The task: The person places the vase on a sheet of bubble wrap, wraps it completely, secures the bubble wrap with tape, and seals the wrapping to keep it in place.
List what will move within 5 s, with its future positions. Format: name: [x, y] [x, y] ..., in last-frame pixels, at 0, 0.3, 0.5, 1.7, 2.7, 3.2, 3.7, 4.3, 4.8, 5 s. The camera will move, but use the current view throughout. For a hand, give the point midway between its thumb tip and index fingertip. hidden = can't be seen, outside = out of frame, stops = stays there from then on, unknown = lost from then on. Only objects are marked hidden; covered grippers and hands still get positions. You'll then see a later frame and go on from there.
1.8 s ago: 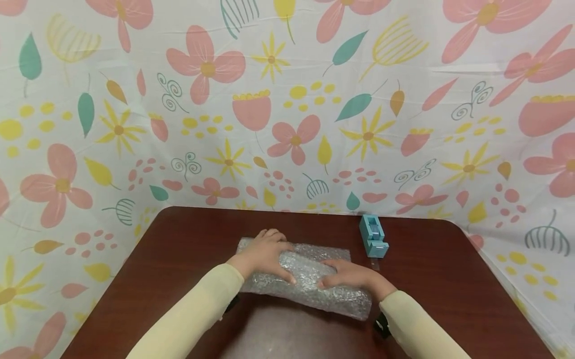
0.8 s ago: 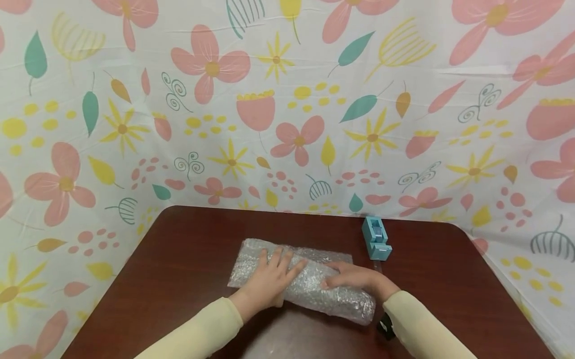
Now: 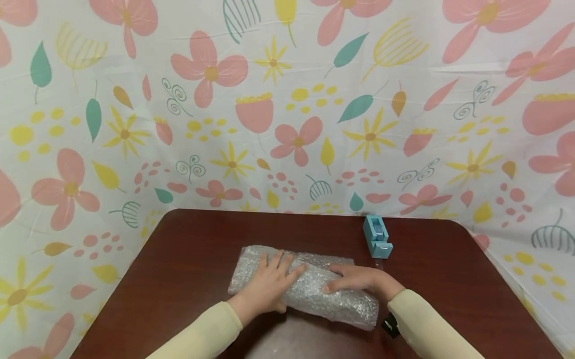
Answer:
bubble-wrapped vase: [306, 286] [306, 285] [306, 282] [306, 279] [309, 273] [308, 271] [307, 271] [305, 268] [304, 277] [304, 284]
left hand: [307, 288] [307, 286] [307, 283] [308, 279] [313, 271] [319, 267] [304, 281] [303, 273] [303, 281] [303, 285]

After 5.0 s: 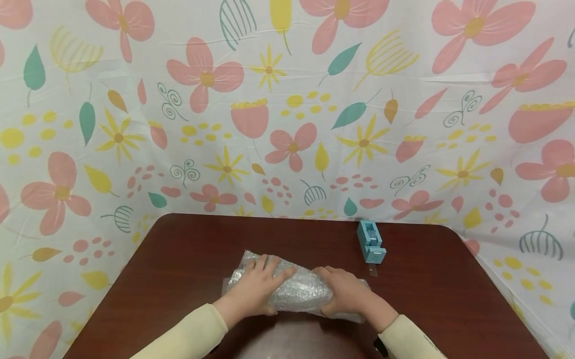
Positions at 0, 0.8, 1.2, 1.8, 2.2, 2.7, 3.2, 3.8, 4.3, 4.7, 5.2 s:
bubble-wrapped vase: [298, 289] [301, 284] [302, 283] [302, 281] [302, 279] [300, 277] [299, 275] [298, 273] [297, 269] [295, 267] [294, 265]
left hand: [297, 290] [296, 281] [297, 279] [297, 277] [297, 275] [298, 270] [299, 267] [308, 246] [299, 246] [299, 264] [301, 277]
right hand: [327, 291] [326, 287] [326, 286] [326, 279] [325, 281] [322, 286] [324, 280] [324, 277] [324, 274] stops

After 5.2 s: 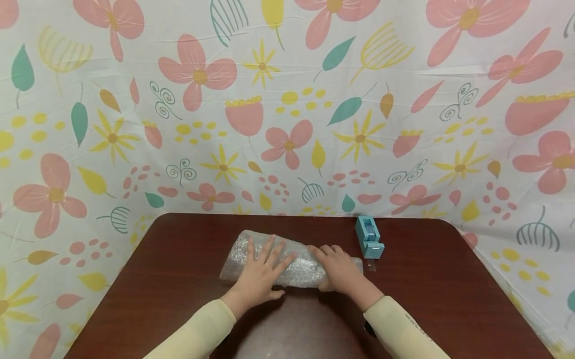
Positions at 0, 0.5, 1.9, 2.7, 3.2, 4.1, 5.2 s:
bubble-wrapped vase: [292, 262] [292, 261] [291, 273] [289, 286] [292, 285] [293, 277] [292, 268]
left hand: [300, 274] [296, 271] [296, 276] [293, 284] [293, 277] [293, 267] [291, 256]
right hand: [323, 267] [323, 263] [322, 274] [320, 283] [321, 276] [315, 282] [318, 271]

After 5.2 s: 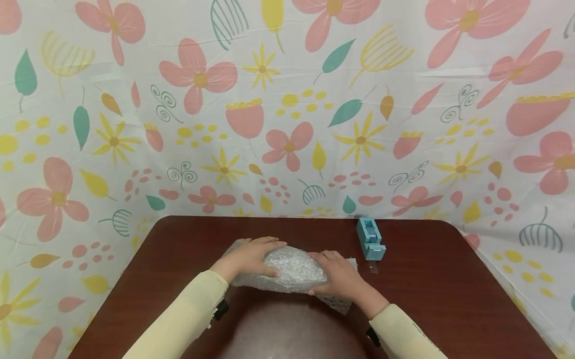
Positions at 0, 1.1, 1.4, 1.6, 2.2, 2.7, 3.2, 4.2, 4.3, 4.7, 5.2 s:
bubble-wrapped vase: [293, 270] [296, 268] [296, 265] [297, 263] [298, 264] [299, 263] [300, 262] [299, 257] stops
left hand: [292, 259] [298, 269] [298, 262] [298, 261] [299, 257] [296, 256] [296, 253] [295, 249] [295, 249] [298, 254] [296, 261]
right hand: [319, 274] [318, 269] [318, 266] [319, 262] [308, 264] [316, 259] [320, 258] [313, 263] [312, 264] [312, 263] [318, 258]

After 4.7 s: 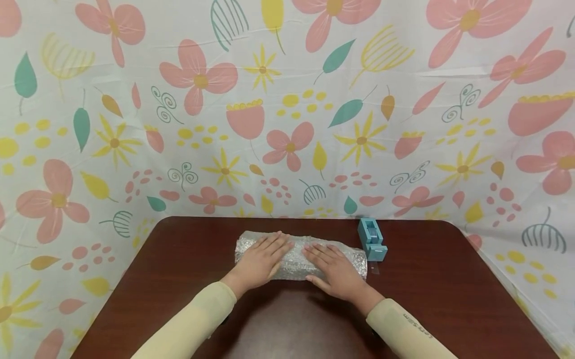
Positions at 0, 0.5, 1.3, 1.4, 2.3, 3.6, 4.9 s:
bubble-wrapped vase: [300, 257] [302, 257] [300, 256] [300, 257] [300, 268] [294, 274] [292, 292]
left hand: [299, 255] [297, 262] [299, 260] [299, 261] [300, 274] [310, 282] [330, 315]
right hand: [313, 263] [319, 259] [329, 261] [330, 259] [332, 264] [329, 249] [315, 258]

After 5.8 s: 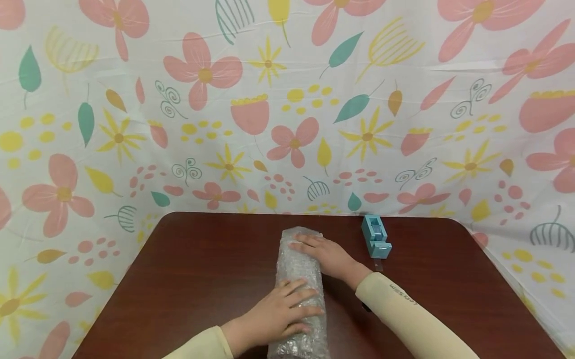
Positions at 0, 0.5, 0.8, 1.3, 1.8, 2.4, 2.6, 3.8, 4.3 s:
left hand: [327, 320] [326, 312] [324, 308] stops
right hand: [312, 250] [309, 249] [310, 246] [310, 244] [310, 245] [333, 244] [347, 248] [397, 254] [391, 251]

